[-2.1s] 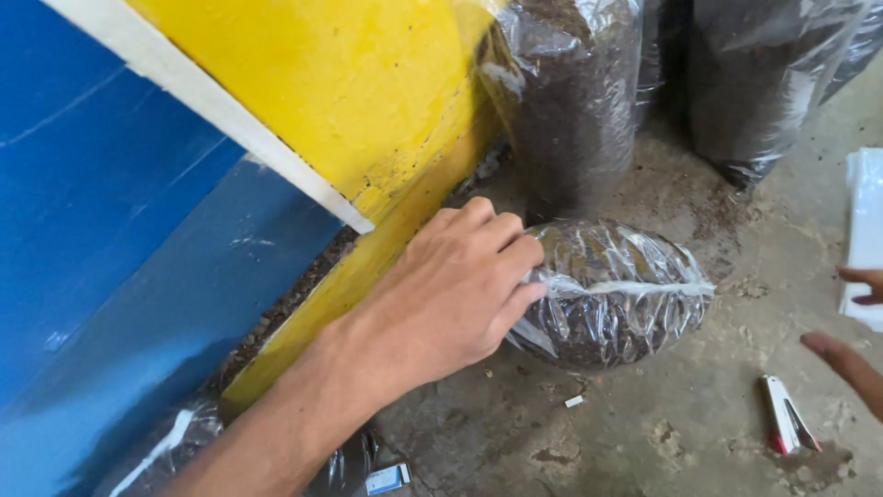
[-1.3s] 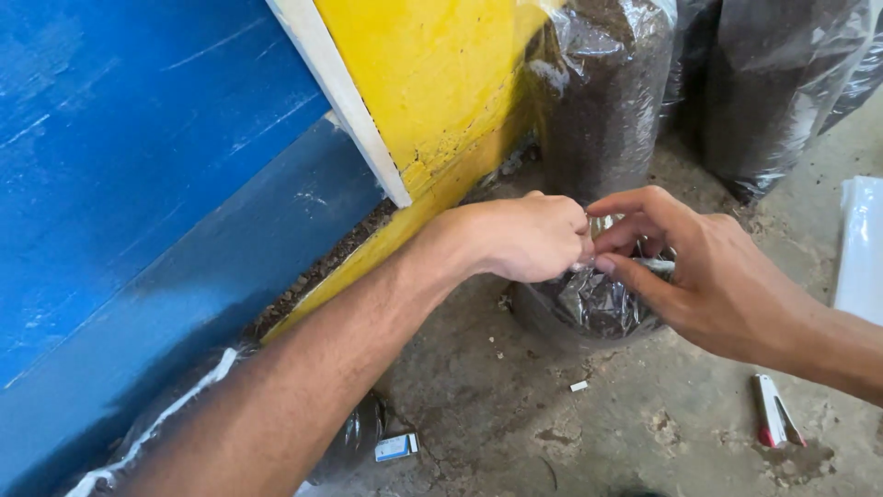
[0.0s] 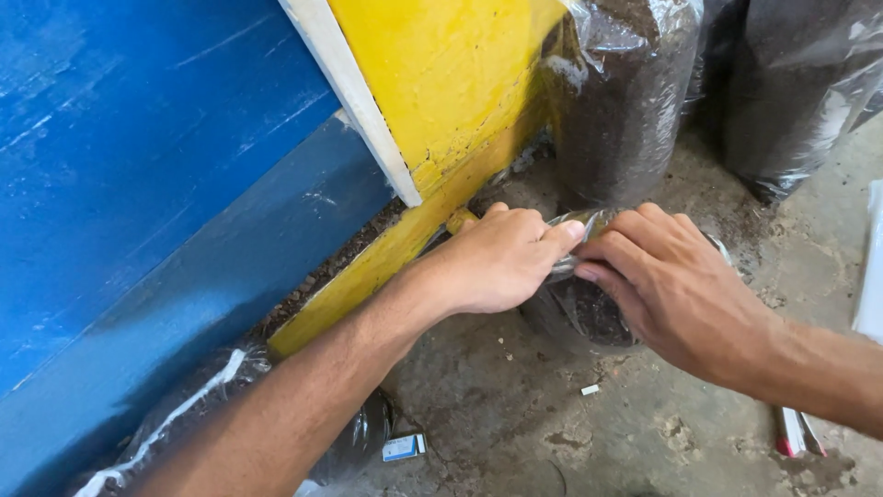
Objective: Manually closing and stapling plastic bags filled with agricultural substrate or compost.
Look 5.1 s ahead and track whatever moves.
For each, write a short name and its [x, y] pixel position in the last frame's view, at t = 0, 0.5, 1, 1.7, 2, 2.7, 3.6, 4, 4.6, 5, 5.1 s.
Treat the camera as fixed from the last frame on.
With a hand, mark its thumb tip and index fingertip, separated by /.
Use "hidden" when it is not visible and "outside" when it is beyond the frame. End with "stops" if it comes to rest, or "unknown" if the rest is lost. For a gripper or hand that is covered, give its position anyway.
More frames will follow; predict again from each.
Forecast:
clear plastic bag of compost with folded top: [607, 287] [619, 291] [609, 281] [616, 285] [617, 282] [633, 290] [633, 279] [643, 284] [633, 275] [639, 277] [641, 277]
left hand: [577, 225]/[539, 262] [588, 279]/[569, 256] [567, 252]/[556, 272] [577, 260]/[569, 268] [577, 251]/[571, 265] [585, 300]/[568, 267] [573, 235]/[562, 265] [568, 267]/[555, 261] [563, 248]/[558, 270] [565, 233]/[547, 259] [562, 234]/[540, 261]
right hand: [587, 283]/[593, 264] [586, 262]/[585, 266] [588, 291]/[596, 261] [585, 266]/[592, 256] [578, 317]/[588, 267] [586, 269]/[592, 270] [569, 301]/[589, 244] [585, 260]/[601, 265] [562, 301]/[575, 251] [565, 277]/[574, 259] [563, 277]/[576, 259]

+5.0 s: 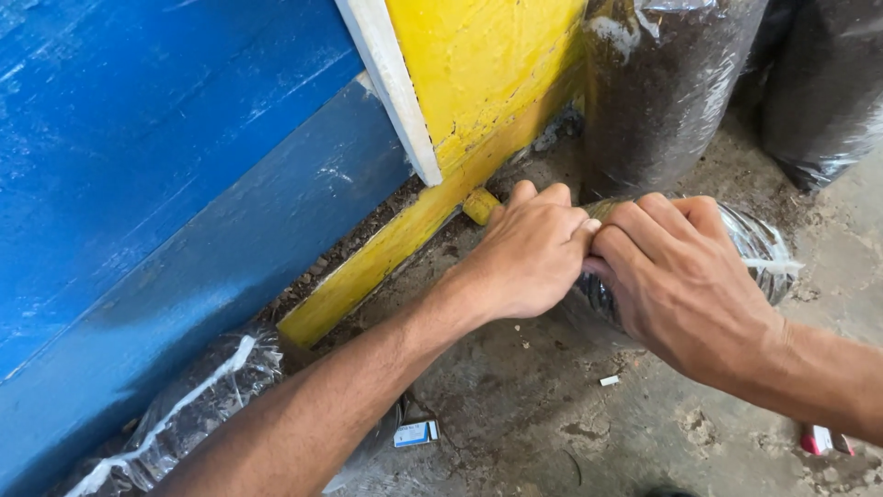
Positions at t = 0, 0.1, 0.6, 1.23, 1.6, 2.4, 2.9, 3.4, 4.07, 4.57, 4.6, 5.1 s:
red and silver stapler: [822, 439] [822, 439] [822, 439] [822, 439] [822, 439] [822, 439] [822, 439] [822, 439] [822, 439] [822, 439] [822, 439] [823, 414]
left hand: [594, 224]/[571, 251] [591, 225]/[565, 253] [585, 272]/[572, 261] [577, 239]/[571, 261] [572, 267]/[573, 245] [566, 264]/[560, 286] [583, 290]/[572, 290] [588, 321]/[577, 284] [601, 263]/[591, 251] [593, 264]/[588, 252] stops
right hand: [594, 271]/[605, 252] [592, 270]/[606, 252] [587, 278]/[593, 264] [576, 274]/[582, 251] [584, 260]/[594, 246] [607, 283]/[589, 263] [594, 285]/[582, 259] [588, 282]/[604, 266] [625, 279]/[635, 258] [861, 449]/outside [851, 445]/outside [842, 424]/[850, 435]

